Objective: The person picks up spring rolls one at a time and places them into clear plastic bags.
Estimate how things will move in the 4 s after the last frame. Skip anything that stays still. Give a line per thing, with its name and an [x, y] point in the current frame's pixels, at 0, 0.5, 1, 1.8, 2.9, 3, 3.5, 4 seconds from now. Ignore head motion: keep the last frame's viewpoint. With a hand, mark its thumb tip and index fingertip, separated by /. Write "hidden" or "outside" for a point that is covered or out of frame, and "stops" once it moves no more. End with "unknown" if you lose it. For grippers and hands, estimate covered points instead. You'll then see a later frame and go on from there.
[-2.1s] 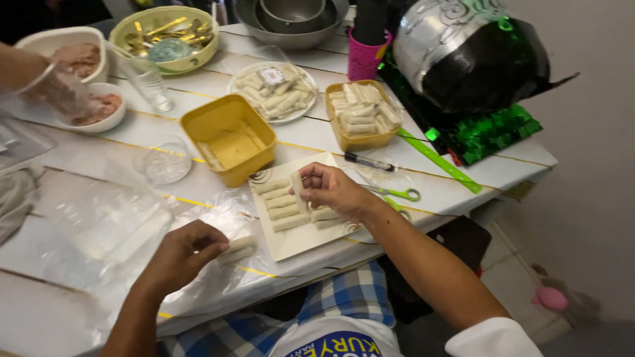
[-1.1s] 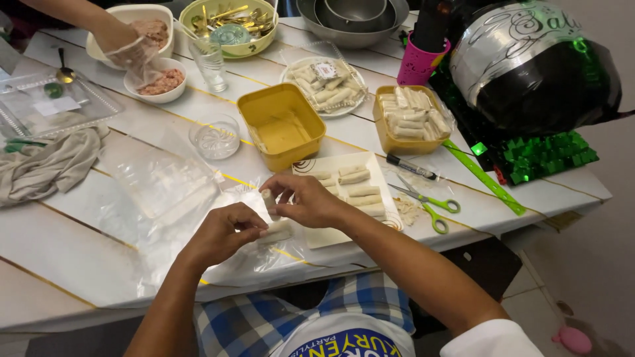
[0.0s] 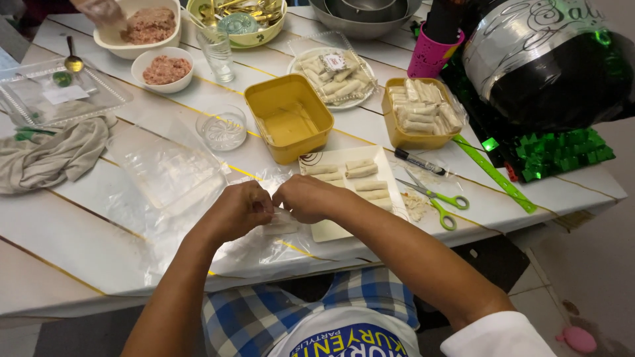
left hand: [271, 219]/[271, 215] [267, 217]/[266, 213] [268, 212]/[265, 208] [273, 204]/[269, 200] [276, 206]/[275, 198] stops
right hand: [294, 216]/[276, 214] [296, 203]/[276, 206] [288, 198]/[277, 205] [295, 202]/[293, 203] [371, 180]/[362, 171] [390, 184]/[383, 173] [393, 211]/[390, 198] [383, 213]/[382, 201]

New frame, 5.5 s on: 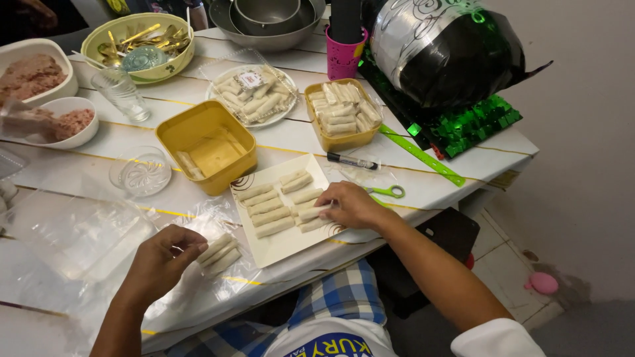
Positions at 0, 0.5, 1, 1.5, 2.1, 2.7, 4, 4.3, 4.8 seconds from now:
spring roll: [307, 196] [307, 196] [300, 197] [232, 192] [202, 240] [215, 246] [214, 250] [218, 244] [218, 244]
clear plastic bag with spring rolls: [218, 250] [219, 252] [219, 256] [220, 256] [216, 263] [215, 263] [210, 266] stops
left hand: [203, 246]/[203, 246] [205, 252]/[205, 254] [204, 262]/[207, 256] [208, 265]/[211, 256] [203, 267]/[205, 258] [195, 258]/[199, 251] [179, 260]/[190, 256] [180, 258]/[186, 253] [181, 254]/[184, 248]
right hand: [321, 216]/[317, 207] [304, 195]/[302, 190] [304, 199]/[303, 192] [232, 200]/[229, 178] [207, 250]/[198, 241] [215, 249]/[207, 248] [224, 251]/[222, 250] [215, 249]/[224, 241] [208, 243]/[220, 238]

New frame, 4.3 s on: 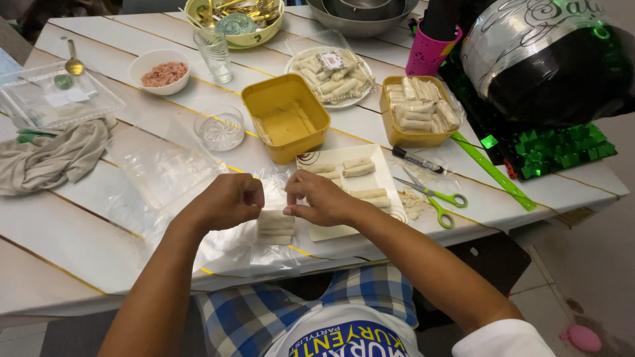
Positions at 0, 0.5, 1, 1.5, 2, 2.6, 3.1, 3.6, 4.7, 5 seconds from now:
spring roll: [371, 204] [371, 204] [371, 204] [371, 204] [371, 204] [373, 203] [394, 172] [394, 179] [371, 183] [307, 165]
left hand: [254, 212]/[259, 209] [254, 209]/[257, 204] [264, 205]/[270, 200] [269, 208]/[271, 200] [270, 209]/[272, 202] [269, 211]/[272, 204] [268, 213]/[272, 206] [269, 213]/[273, 206] [270, 215]/[274, 209] [268, 217]/[274, 212]
right hand: [285, 211]/[293, 207] [282, 204]/[292, 202] [294, 198]/[296, 197] [363, 183]/[354, 171] [387, 213]/[383, 194] [380, 206]/[380, 198] [402, 172]/[396, 165] [404, 184]/[397, 176] [373, 181]/[364, 180] [309, 174]/[308, 169]

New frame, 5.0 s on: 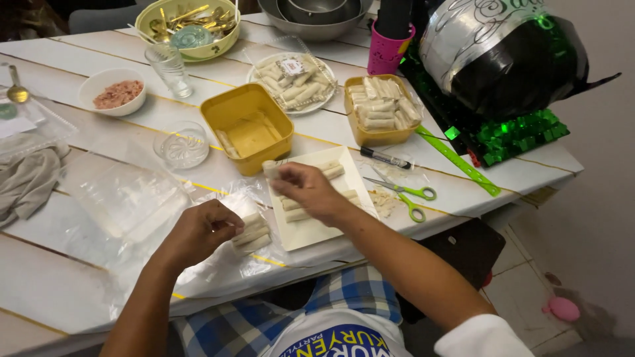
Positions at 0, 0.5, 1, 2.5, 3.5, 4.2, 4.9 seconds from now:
spring roll: [251, 229] [251, 229] [251, 229] [251, 229] [251, 229] [251, 229] [234, 254]
spring roll: [249, 220] [249, 220] [249, 220] [249, 220] [249, 220] [249, 220] [233, 245]
spring roll: [271, 175] [229, 202] [237, 219] hidden hidden [229, 236] [221, 238]
clear plastic bag with spring rolls: [251, 232] [248, 237] [248, 241] [247, 255] [239, 261] [234, 259] [230, 261]
left hand: [234, 232]/[240, 225] [233, 237]/[238, 232] [229, 238]/[236, 232] [234, 235]/[234, 233] [230, 234]/[230, 231] [223, 230]/[221, 229] [214, 221]/[213, 218]
right hand: [271, 184]/[270, 179] [227, 212]/[227, 205] [248, 225]/[246, 221] [256, 234]/[255, 232] [244, 237]/[235, 236] [242, 246]/[243, 232] [228, 234]/[234, 230]

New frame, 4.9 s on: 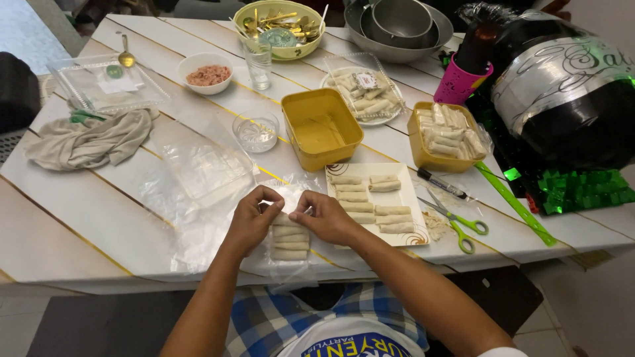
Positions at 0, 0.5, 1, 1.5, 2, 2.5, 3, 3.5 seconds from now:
spring roll: [291, 238] [292, 238] [295, 233] [295, 234] [297, 237] [296, 246] [308, 254] [310, 251]
spring roll: [289, 230] [293, 230] [295, 223] [296, 224] [298, 227] [299, 235] [308, 244] [309, 244]
spring roll: [285, 220] [289, 220] [293, 213] [296, 214] [299, 217] [296, 225] [299, 236] [299, 238]
clear plastic bag with spring rolls: [290, 243] [292, 243] [294, 238] [294, 239] [295, 243] [297, 250] [313, 258] [314, 256]
left hand: [283, 203]/[281, 200] [287, 220]/[290, 214] [293, 237]/[287, 216] [289, 233]/[283, 214] [292, 233]/[286, 218] [292, 239]/[296, 234] [299, 253]/[307, 241] [304, 252]/[306, 239]
right hand: [294, 218]/[298, 215] [295, 210]/[299, 209] [299, 202]/[306, 204] [303, 206]/[309, 206] [304, 208]/[308, 208] [302, 215]/[309, 217] [302, 223]/[310, 222] [302, 231]/[310, 227]

